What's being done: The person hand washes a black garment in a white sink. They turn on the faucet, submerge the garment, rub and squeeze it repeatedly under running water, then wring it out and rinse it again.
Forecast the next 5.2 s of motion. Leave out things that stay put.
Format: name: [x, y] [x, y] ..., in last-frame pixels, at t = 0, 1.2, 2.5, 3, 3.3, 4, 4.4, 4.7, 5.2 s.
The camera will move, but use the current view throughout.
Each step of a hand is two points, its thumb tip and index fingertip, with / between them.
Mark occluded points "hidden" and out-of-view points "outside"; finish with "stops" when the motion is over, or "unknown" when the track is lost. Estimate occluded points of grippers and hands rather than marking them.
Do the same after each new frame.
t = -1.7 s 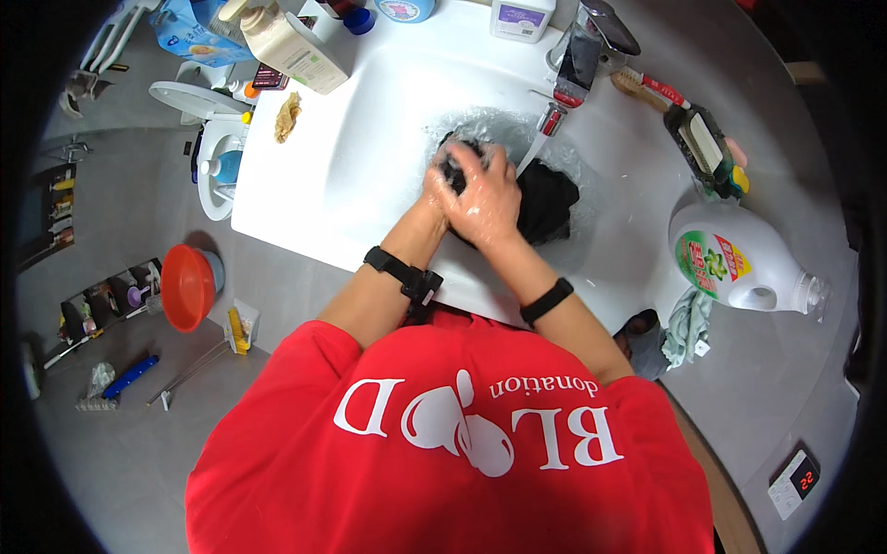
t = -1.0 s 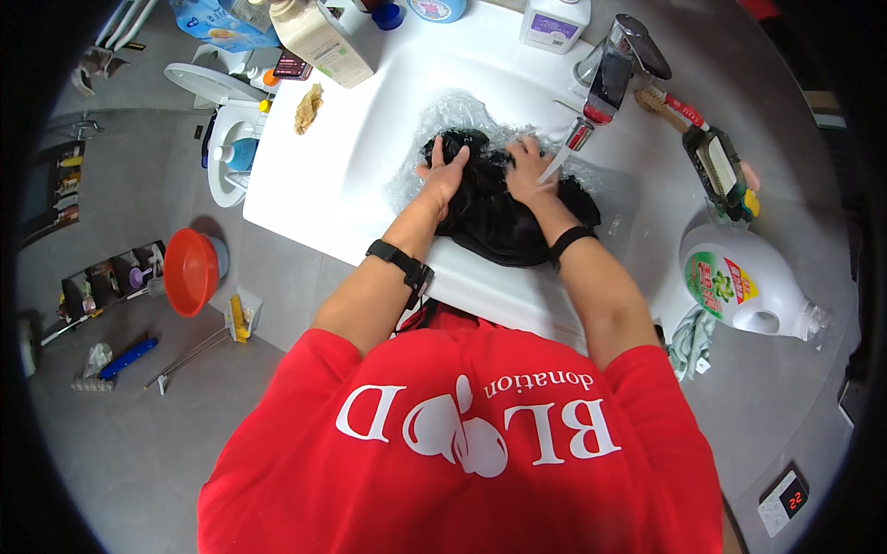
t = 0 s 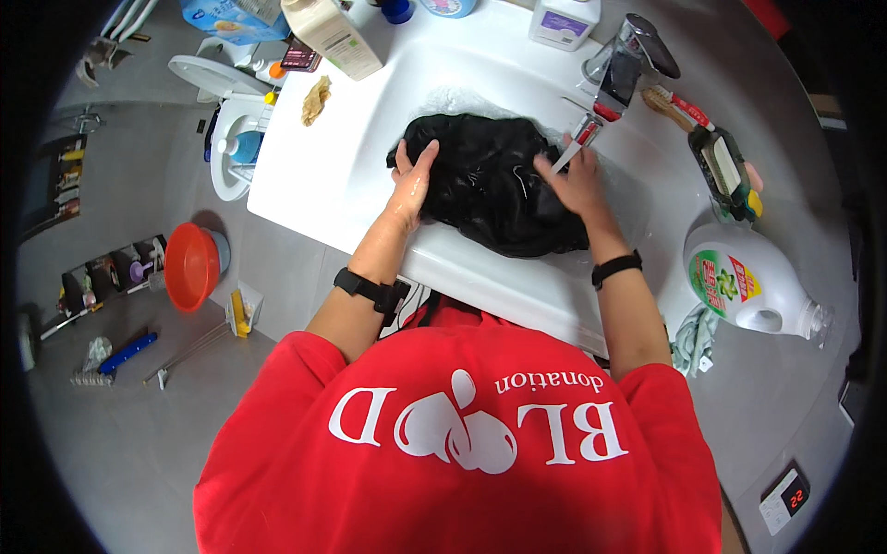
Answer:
black garment: [488, 183] [500, 182] [557, 201] [612, 208] [547, 198] [513, 197] [558, 222] [530, 214] [524, 207]
left hand: [442, 142]/[410, 147] [465, 166]/[444, 165] [525, 195]/[526, 211] [350, 63]/[404, 85] [416, 121]/[414, 137] [508, 137]/[494, 126] [493, 166]/[507, 171] [506, 177]/[497, 172] [512, 165]/[506, 136]
right hand: [529, 164]/[551, 140] [544, 185]/[572, 158] [519, 238]/[553, 190] [780, 232]/[779, 193] [624, 189]/[629, 160] [541, 178]/[534, 156] [488, 180]/[497, 166] [540, 153]/[548, 155] [556, 187]/[571, 157]

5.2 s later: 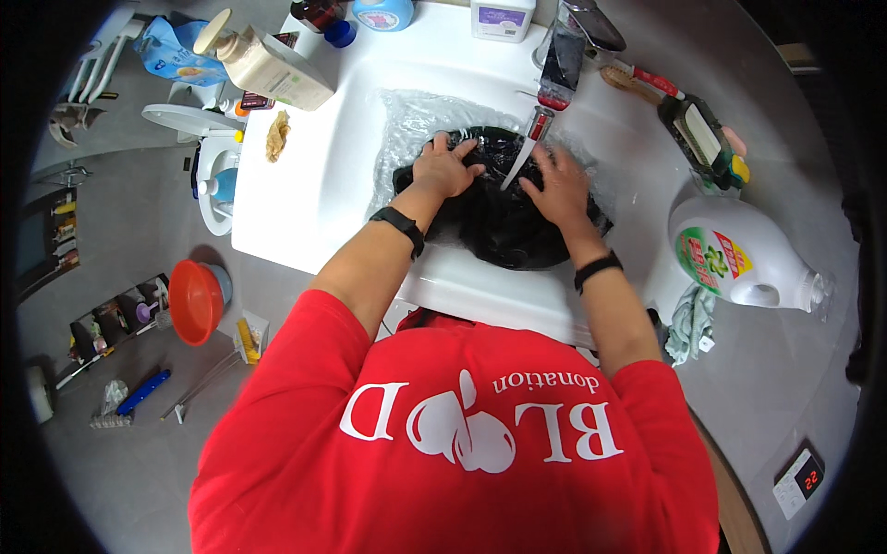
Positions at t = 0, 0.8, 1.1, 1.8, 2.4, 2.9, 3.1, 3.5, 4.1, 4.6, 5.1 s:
black garment: [499, 208] [495, 232] [480, 210] [489, 240] [485, 206] [481, 199] [482, 202] [487, 200] [494, 184] [511, 197] [480, 181]
left hand: [481, 168]/[472, 139] [477, 194]/[481, 195] [455, 195]/[408, 179] [474, 162]/[490, 171] [472, 221]/[478, 190] [469, 154]/[458, 160] [457, 244]/[457, 212] [463, 164]/[458, 153] [426, 187]/[414, 181] [470, 173]/[468, 175] [384, 134]/[380, 110]
right hand: [528, 183]/[539, 151] [494, 185]/[504, 158] [513, 182]/[529, 151] [458, 196]/[472, 174] [498, 216]/[497, 191] [517, 155]/[519, 161] [501, 233]/[508, 212] [497, 167]/[505, 165] [573, 67]/[595, 34] [464, 247]/[497, 201] [565, 160]/[577, 147]

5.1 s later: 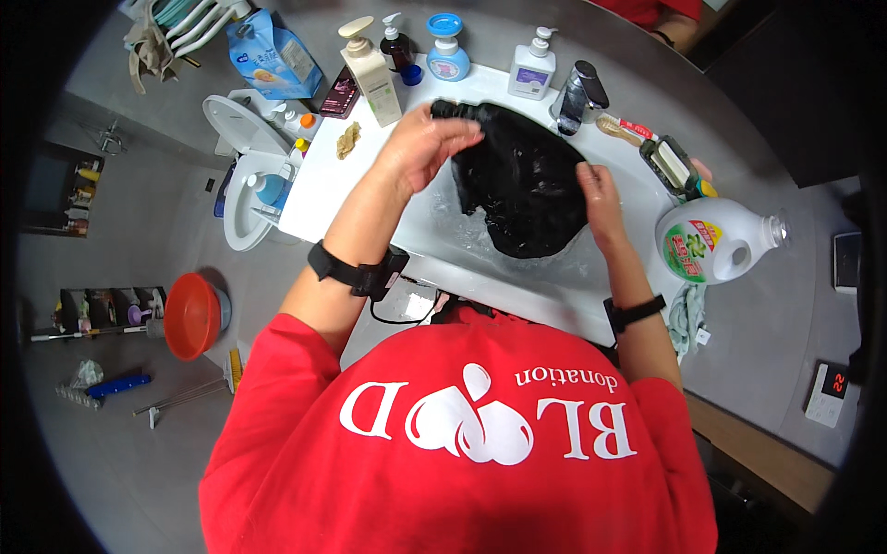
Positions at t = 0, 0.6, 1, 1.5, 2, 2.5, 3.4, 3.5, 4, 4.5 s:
black garment: [520, 177] [511, 187] [515, 216] [571, 101] [575, 110] [516, 212] [531, 226] [514, 226] [507, 232] [514, 209]
left hand: [472, 120]/[465, 111] [479, 128]/[448, 142] [465, 214]/[470, 186] outside outside [483, 180]/[482, 166] [510, 181]/[519, 192] [513, 181]/[516, 191] [488, 223]/[491, 202] [491, 164]/[492, 172]
right hand: [576, 169]/[582, 169] [562, 174]/[554, 172] [575, 231]/[579, 203] [750, 53]/[727, 33] [774, 55]/[757, 27] [562, 185]/[575, 176] [502, 183]/[508, 190] [514, 179]/[520, 189] [512, 235]/[518, 222] [536, 191]/[538, 189]

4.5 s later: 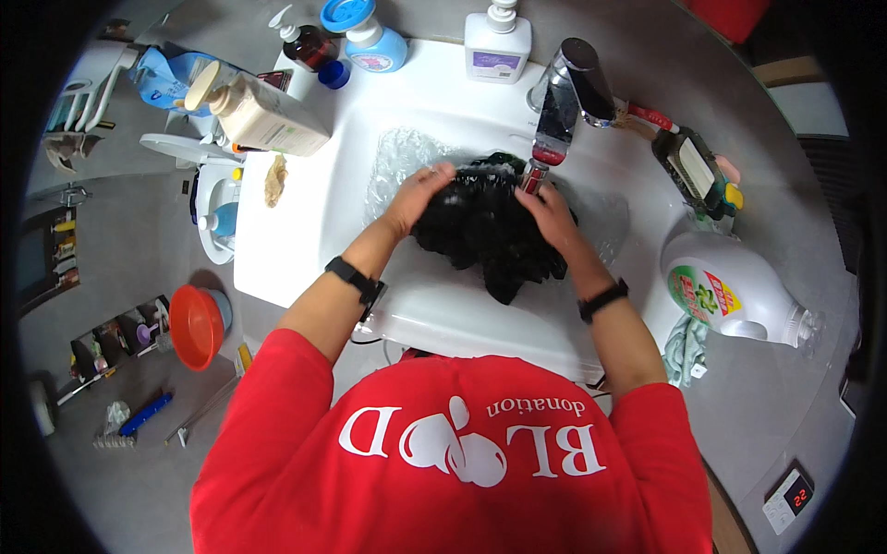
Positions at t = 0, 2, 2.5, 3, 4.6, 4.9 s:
black garment: [488, 224] [535, 392] [500, 251] [494, 233] [497, 238] [491, 220]

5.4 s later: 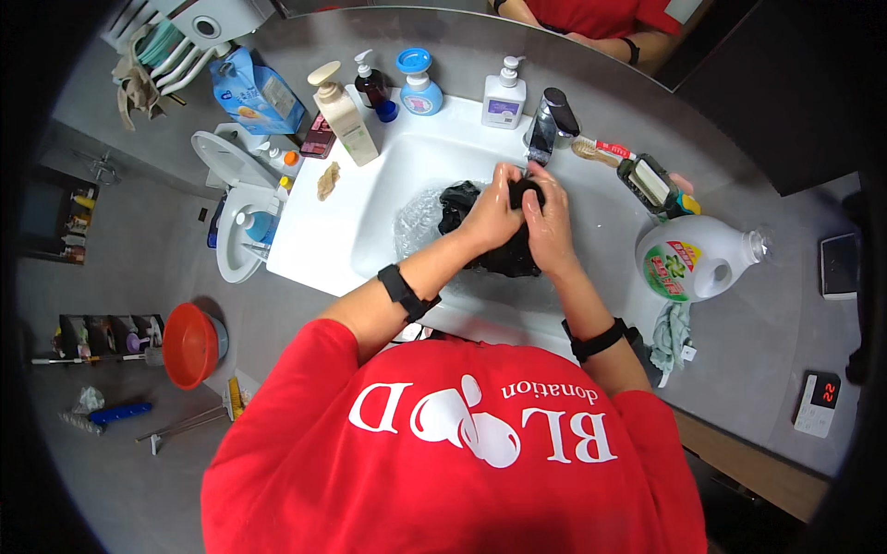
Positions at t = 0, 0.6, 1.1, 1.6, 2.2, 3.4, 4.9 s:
black garment: [506, 229] [583, 136] [500, 207] [476, 241] [471, 233] [447, 245] [521, 221]
right hand: [523, 197]/[528, 177] [523, 167]/[543, 149] [560, 206]/[558, 189] [473, 268]/[473, 222] [491, 251]/[512, 212] [484, 275]/[499, 195] [494, 223]/[469, 240]

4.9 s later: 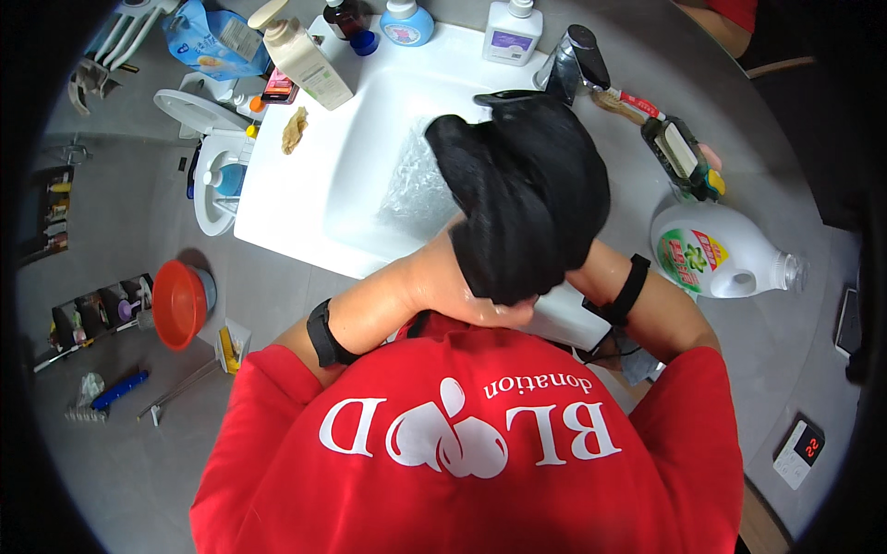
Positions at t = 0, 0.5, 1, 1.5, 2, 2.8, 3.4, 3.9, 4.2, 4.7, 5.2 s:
black garment: [527, 194] [543, 215] [492, 192] [505, 199] [522, 240] [460, 250] [448, 249] [496, 260] [460, 254] [438, 279] [425, 264]
left hand: [520, 304]/[538, 291] [523, 312]/[552, 292] [501, 228]/[508, 199] [433, 166]/[471, 159] [510, 197]/[531, 214] [470, 263]/[476, 228] [477, 253]/[488, 235] [516, 267]/[532, 247] [490, 260]/[501, 249] [492, 262]/[506, 261] [468, 275]/[478, 252]
right hand: [492, 188]/[460, 206] [558, 192]/[514, 205] [492, 202]/[468, 226] [451, 244]/[453, 200] [488, 155]/[494, 149] [550, 154]/[500, 148] [464, 172]/[478, 161] [478, 208]/[480, 198] [450, 200]/[458, 186] [469, 169]/[450, 174] [428, 179]/[438, 176]

